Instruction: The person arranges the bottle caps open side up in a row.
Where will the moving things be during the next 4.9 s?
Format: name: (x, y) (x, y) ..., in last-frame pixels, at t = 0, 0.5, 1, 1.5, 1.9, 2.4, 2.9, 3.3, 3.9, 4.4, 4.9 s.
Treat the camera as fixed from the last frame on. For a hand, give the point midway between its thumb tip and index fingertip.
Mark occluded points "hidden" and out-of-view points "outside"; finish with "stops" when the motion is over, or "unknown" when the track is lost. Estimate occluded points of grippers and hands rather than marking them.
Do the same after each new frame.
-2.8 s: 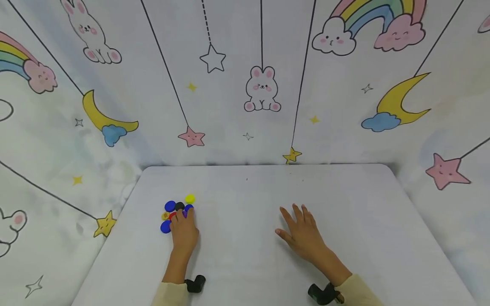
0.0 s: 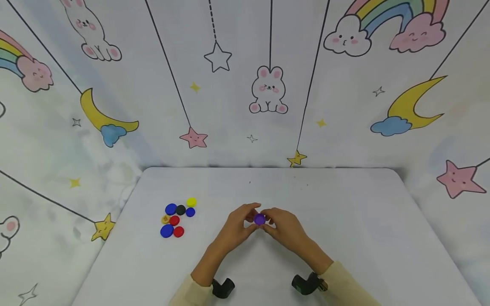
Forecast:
purple bottle cap: (260, 219) (257, 215) (252, 213) stops
left hand: (261, 217) (259, 212) (253, 211) (250, 212) (252, 209) (246, 213) (234, 209) (208, 210) (201, 212) (196, 211) (199, 206)
right hand: (262, 223) (259, 218) (255, 215) (253, 216) (260, 214) (263, 215) (245, 221) (247, 226) (253, 228) (250, 232) (252, 234)

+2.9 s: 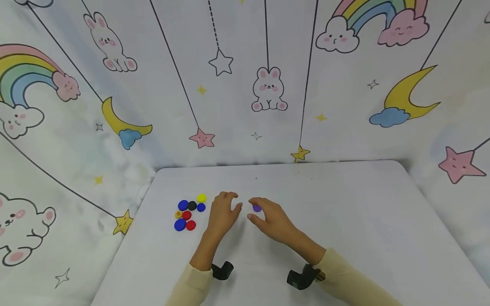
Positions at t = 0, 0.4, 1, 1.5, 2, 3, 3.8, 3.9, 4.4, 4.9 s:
yellow bottle cap: (201, 199) (201, 199) (203, 198) (204, 200) (205, 201) (246, 200) (263, 201) (265, 202) (270, 205) (270, 207)
left hand: (241, 201) (217, 204) (210, 206) (206, 206) (209, 200) (250, 200) (268, 204) (268, 204) (272, 208) (271, 210)
right hand: (250, 210) (252, 214) (258, 216) (255, 220) (257, 222) (266, 215) (272, 211) stops

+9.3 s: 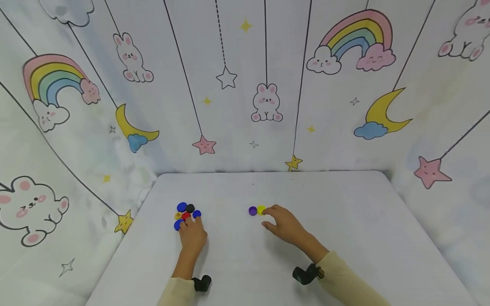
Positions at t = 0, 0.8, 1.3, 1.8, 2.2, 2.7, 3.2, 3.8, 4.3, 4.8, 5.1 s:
red bottle cap: (199, 224) (214, 222) (255, 213) (263, 206) (267, 206) (271, 206) (273, 207) stops
left hand: (200, 225) (218, 221) (259, 215) (263, 211) (266, 211) (271, 212) (274, 211) (274, 213) (274, 214) (273, 215) (274, 207)
right hand: (264, 221) (266, 221) (262, 214) (264, 210) (268, 210) (272, 211) (275, 210) stops

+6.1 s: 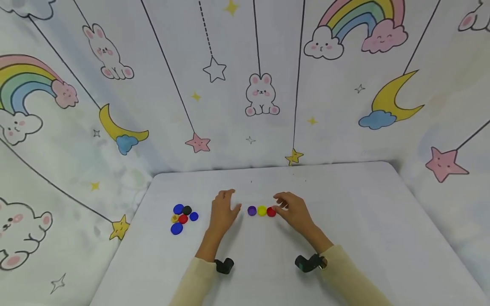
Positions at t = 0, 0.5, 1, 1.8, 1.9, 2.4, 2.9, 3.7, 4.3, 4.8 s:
large blue bottle cap: (177, 229) (177, 229) (179, 228) (181, 227) (183, 227) (183, 226) (193, 224) (227, 221) (238, 224) (243, 226)
left hand: (240, 199) (195, 208) (182, 222) (181, 226) (182, 225) (186, 225) (196, 225) (227, 226) (236, 229) (243, 228)
right hand: (275, 205) (268, 207) (256, 212) (244, 225) (244, 225) (242, 226) (240, 227) (236, 226) (240, 227) (245, 229)

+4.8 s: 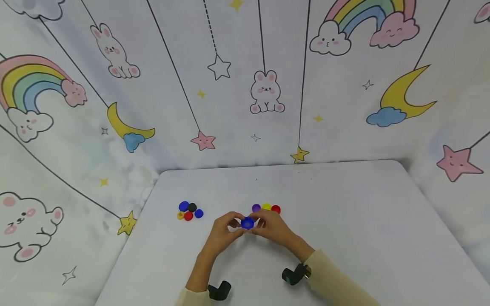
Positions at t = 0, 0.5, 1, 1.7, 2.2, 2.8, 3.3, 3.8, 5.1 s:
small blue bottle cap: (199, 213) (199, 213) (199, 213) (199, 213) (199, 213) (197, 211) (206, 211) (216, 210) (258, 217)
left hand: (247, 226) (252, 231) (253, 229) (254, 225) (235, 219) (202, 217) (203, 215) (220, 210) (259, 220)
right hand: (249, 227) (257, 229) (260, 224) (261, 224) (259, 227) (264, 226) (269, 227) (265, 227) (261, 220)

